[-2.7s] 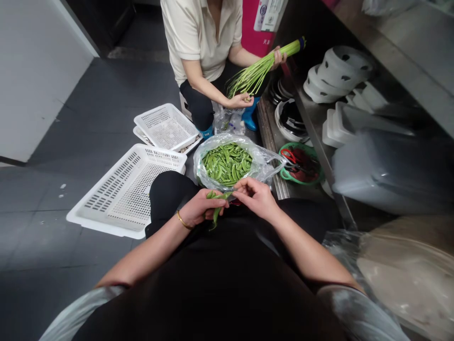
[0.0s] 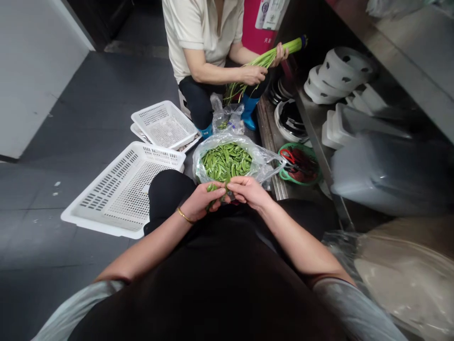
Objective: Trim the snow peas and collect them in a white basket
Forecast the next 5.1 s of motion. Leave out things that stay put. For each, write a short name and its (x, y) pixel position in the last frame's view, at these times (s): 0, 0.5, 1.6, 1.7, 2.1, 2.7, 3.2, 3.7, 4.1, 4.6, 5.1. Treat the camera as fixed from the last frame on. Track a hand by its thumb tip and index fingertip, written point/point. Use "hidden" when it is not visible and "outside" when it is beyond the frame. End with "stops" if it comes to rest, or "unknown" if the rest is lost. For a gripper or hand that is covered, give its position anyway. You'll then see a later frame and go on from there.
handful of green snow peas: (213, 192) (214, 194) (203, 191) (205, 193) (202, 196) (207, 196) (205, 195) (215, 203) (212, 207) (213, 202) (199, 194)
left hand: (227, 190)/(225, 191) (230, 196)/(225, 195) (220, 190)/(214, 193) (220, 192)/(216, 194) (205, 189)/(207, 190) (221, 192)/(218, 194) (221, 188)/(215, 193) (227, 206)/(226, 208) (225, 208)/(227, 212) (226, 202)/(224, 203) (211, 190)/(209, 186)
right hand: (227, 184)/(229, 191) (234, 186)/(234, 184) (223, 201)/(226, 209) (228, 194)/(228, 203) (246, 199)/(246, 196) (242, 163)/(242, 167) (232, 199)/(232, 203) (232, 216)/(232, 222) (244, 201)/(241, 188) (239, 202)/(237, 210) (231, 183)/(232, 181)

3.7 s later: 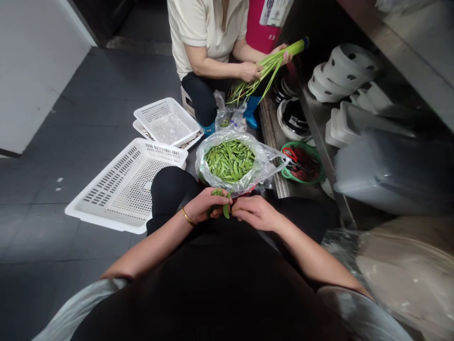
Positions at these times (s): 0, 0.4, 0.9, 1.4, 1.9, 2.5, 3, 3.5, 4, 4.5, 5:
handful of green snow peas: (219, 198) (216, 202) (217, 197) (204, 189) (215, 194) (214, 198) (213, 199) (207, 186) (218, 194) (203, 195) (208, 195)
left hand: (232, 201)/(230, 203) (229, 203)/(232, 207) (231, 198)/(229, 198) (216, 185)/(213, 182) (228, 186)/(227, 191) (229, 197)/(228, 199) (228, 192)/(226, 195) (223, 187)/(221, 186) (236, 201)/(232, 202) (211, 183)/(215, 183) (223, 190)/(220, 191)
right hand: (237, 210)/(236, 217) (249, 196)/(246, 184) (244, 197)/(241, 205) (235, 179)/(236, 178) (236, 191)/(233, 190) (228, 193)/(232, 194) (231, 190)/(231, 194) (235, 195)/(235, 196) (235, 194)/(233, 199) (255, 192)/(255, 191) (232, 171)/(235, 170)

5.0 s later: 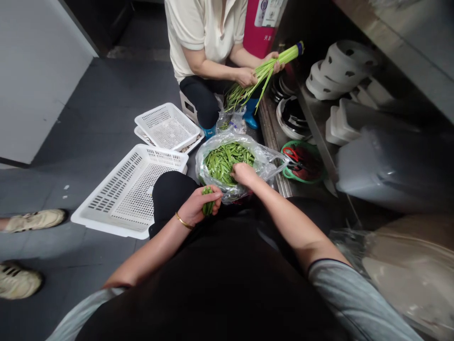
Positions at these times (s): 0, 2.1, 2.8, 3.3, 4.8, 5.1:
handful of green snow peas: (208, 200) (218, 192) (214, 181) (207, 187) (225, 217) (231, 218)
left hand: (222, 194)/(219, 195) (221, 171)/(224, 179) (227, 172)/(225, 173) (221, 174)/(219, 173) (238, 212)/(238, 208) (243, 210)/(239, 205)

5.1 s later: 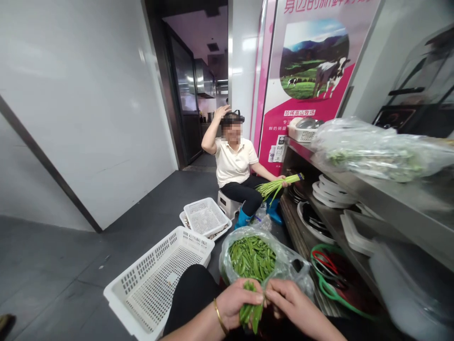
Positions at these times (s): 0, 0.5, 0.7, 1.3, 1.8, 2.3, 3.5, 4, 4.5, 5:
handful of green snow peas: (251, 308) (240, 292) (229, 288) (183, 262) (189, 259) stops
small bunch of green snow peas: hidden hidden hidden hidden hidden (259, 255) (249, 285) (246, 308) (252, 295) (222, 270)
left hand: (263, 301)/(260, 299) (248, 272)/(244, 278) (238, 272)/(237, 278) (193, 253)/(193, 254) (187, 246)/(187, 247) (232, 267)/(236, 268) (250, 278)/(250, 282) (249, 305)/(255, 308) (253, 302)/(251, 319) (223, 259)/(228, 263)
right hand: (264, 291)/(271, 309) (268, 289)/(272, 302) (292, 322)/(291, 313) (282, 296)/(280, 293) (248, 268)/(257, 273) (260, 255)/(263, 263) (253, 286)/(258, 302) (271, 287)/(268, 279) (254, 290)/(259, 316) (294, 319)/(294, 317)

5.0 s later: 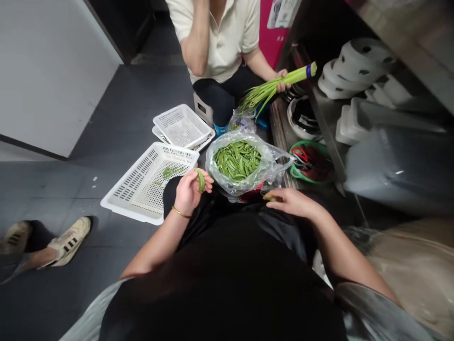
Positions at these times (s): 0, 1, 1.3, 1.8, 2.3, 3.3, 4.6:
small bunch of green snow peas: (201, 180) (223, 169) (226, 182) (213, 174) (228, 190) (215, 190) (229, 181)
left hand: (200, 171)/(207, 172) (237, 170)/(235, 170) (237, 181)/(237, 185) (227, 169)/(224, 173) (238, 194)/(232, 196) (226, 180)/(227, 183) (242, 178)/(241, 183)
right hand: (267, 199)/(266, 197) (236, 176)/(240, 181) (241, 174)/(243, 178) (252, 173)/(253, 174) (238, 187)/(238, 193) (245, 168)/(247, 171) (243, 175)/(249, 184)

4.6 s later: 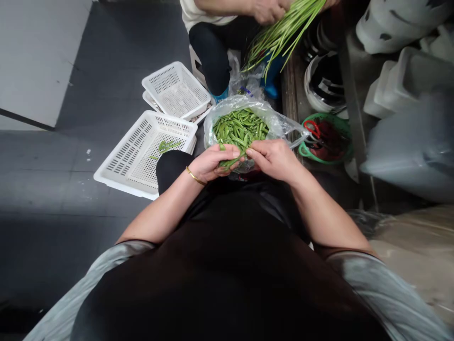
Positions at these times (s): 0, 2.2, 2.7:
small bunch of green snow peas: (228, 157) (196, 175) (219, 208)
left hand: (244, 153)/(242, 159) (211, 179)/(208, 174) (223, 213)/(221, 213)
right hand: (246, 151)/(251, 162) (224, 207)/(228, 207) (230, 220)/(234, 224)

